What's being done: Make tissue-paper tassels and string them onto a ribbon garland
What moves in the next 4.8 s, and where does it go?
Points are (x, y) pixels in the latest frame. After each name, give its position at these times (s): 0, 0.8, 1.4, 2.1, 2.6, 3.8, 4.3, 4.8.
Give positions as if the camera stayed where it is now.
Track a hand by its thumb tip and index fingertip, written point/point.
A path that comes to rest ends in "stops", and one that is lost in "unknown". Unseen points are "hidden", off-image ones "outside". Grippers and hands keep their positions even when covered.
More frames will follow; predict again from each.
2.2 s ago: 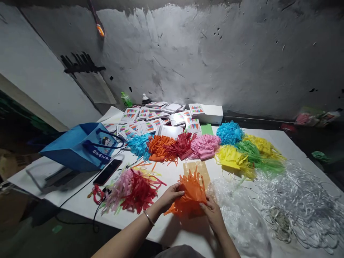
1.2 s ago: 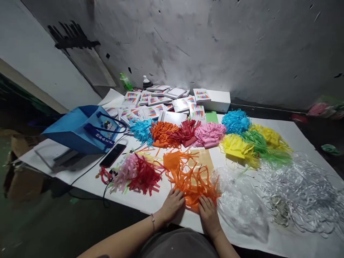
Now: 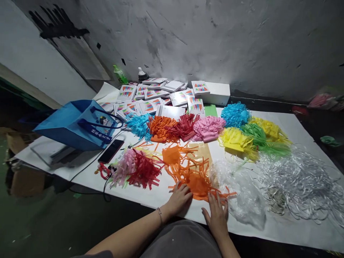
orange fringed tissue-paper tassel: (198, 186) (189, 189) (200, 186) (196, 187) (197, 185) (194, 188) (194, 187) (194, 190)
left hand: (192, 198)/(193, 196) (169, 183)/(169, 178) (192, 193)/(194, 192) (192, 193)/(192, 195) (192, 182)/(190, 183) (187, 187)/(187, 189) (189, 187)/(190, 182) (188, 192)/(188, 192)
right hand: (204, 207)/(208, 194) (203, 203)/(200, 204) (211, 203)/(210, 196) (203, 196)/(198, 195) (205, 185)/(203, 182) (203, 188)/(202, 190) (197, 190)/(195, 192) (200, 191)/(198, 192)

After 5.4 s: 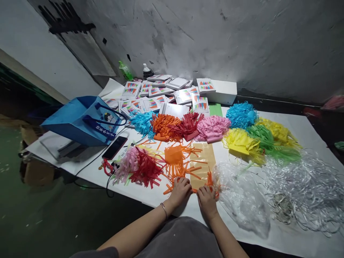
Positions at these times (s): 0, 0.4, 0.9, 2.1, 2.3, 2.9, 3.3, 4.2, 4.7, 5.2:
orange fringed tissue-paper tassel: (195, 191) (193, 191) (195, 192) (198, 191) (227, 190) (218, 207) (219, 212) (227, 228) (233, 229) (230, 227)
left hand: (191, 189)/(191, 189) (192, 191)/(191, 192) (191, 190)/(190, 192) (184, 182)/(187, 181) (179, 176)/(182, 173) (226, 210)/(221, 208) (228, 206)/(222, 204) (229, 194)/(228, 195) (227, 187)/(226, 190) (227, 187)/(229, 189)
right hand: (199, 192)/(197, 193) (197, 191)/(195, 193) (203, 191)/(200, 192) (210, 193)/(207, 193) (240, 199)/(235, 195) (232, 205)/(226, 201) (229, 205)/(223, 199) (235, 222)/(228, 228) (240, 223)/(233, 227) (237, 221)/(231, 226)

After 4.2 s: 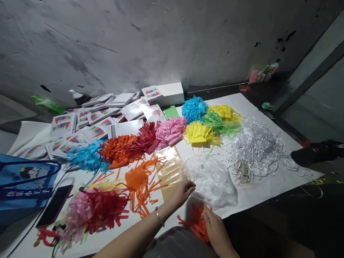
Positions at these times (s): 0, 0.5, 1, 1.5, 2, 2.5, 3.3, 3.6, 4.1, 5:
orange fringed tissue-paper tassel: (199, 222) (206, 219) (204, 218) (204, 218) (205, 213) (194, 213) (181, 220) (178, 220) (178, 219) (152, 217)
left hand: (195, 188)/(196, 190) (196, 181)/(197, 184) (196, 182)/(199, 182) (199, 182)/(202, 183) (203, 182)/(203, 185) (189, 192)/(190, 193) (174, 206)/(176, 210) (171, 208)/(174, 210) (172, 210)/(173, 210) (131, 204)/(137, 207)
right hand: (204, 212)/(201, 221) (211, 209)/(208, 216) (209, 209)/(207, 215) (207, 207)/(204, 213) (211, 199)/(206, 204) (193, 197)/(191, 204) (176, 210)/(175, 217) (174, 213)/(173, 218) (174, 211)/(173, 219) (158, 216)/(160, 208)

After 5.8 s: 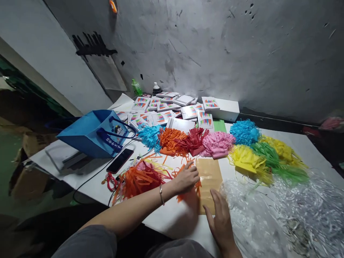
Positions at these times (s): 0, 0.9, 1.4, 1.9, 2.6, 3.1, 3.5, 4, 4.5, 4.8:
orange fringed tissue-paper tassel: (188, 182) (196, 201) (197, 205) (199, 205) (200, 201) (199, 206) (200, 203) (202, 203) (201, 206) (197, 207)
left hand: (196, 180)/(197, 183) (195, 222)/(197, 217) (194, 211)/(193, 213) (195, 200)/(192, 202) (199, 213)/(198, 206) (195, 212)/(192, 211) (193, 199)/(192, 202) (192, 201)/(191, 204) (189, 204)/(190, 208) (191, 208)/(192, 210)
right hand: (207, 205)/(210, 192) (204, 218)/(199, 214) (205, 214)/(202, 212) (206, 205)/(205, 208) (202, 210)/(199, 208) unknown

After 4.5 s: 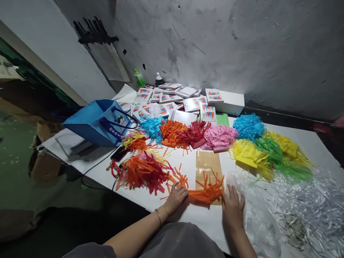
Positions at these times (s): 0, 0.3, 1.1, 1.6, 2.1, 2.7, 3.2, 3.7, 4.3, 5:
orange fringed tissue-paper tassel: (199, 196) (195, 197) (197, 198) (194, 199) (195, 200) (195, 199) (196, 200) (196, 198) (196, 202) (201, 211)
left hand: (187, 194)/(188, 197) (189, 197)/(190, 199) (191, 191)/(189, 194) (191, 198)/(191, 200) (188, 197)/(188, 199) (191, 199)/(191, 200) (190, 198)/(190, 199) (193, 195)/(195, 197) (196, 200)/(196, 204) (208, 206)/(205, 203)
right hand: (224, 199)/(219, 193) (200, 202)/(196, 199) (204, 197)/(202, 194) (197, 200)/(195, 200) (205, 199)/(203, 200) (199, 200)/(197, 202) (203, 200)/(200, 201) (203, 200)/(199, 200) (201, 203)/(195, 200) (206, 208)/(204, 199)

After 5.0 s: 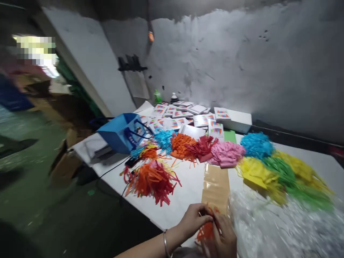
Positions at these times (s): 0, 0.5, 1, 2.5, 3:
orange fringed tissue-paper tassel: (207, 224) (234, 254) outside (229, 257) (223, 245)
left hand: (214, 218)/(211, 216) (242, 231)/(239, 233) (250, 234)/(254, 238) (229, 240)/(228, 240) (227, 232)/(224, 232)
right hand: (213, 222)/(211, 211) (244, 251)/outside outside (230, 244)/(226, 256) (227, 237)/(220, 239)

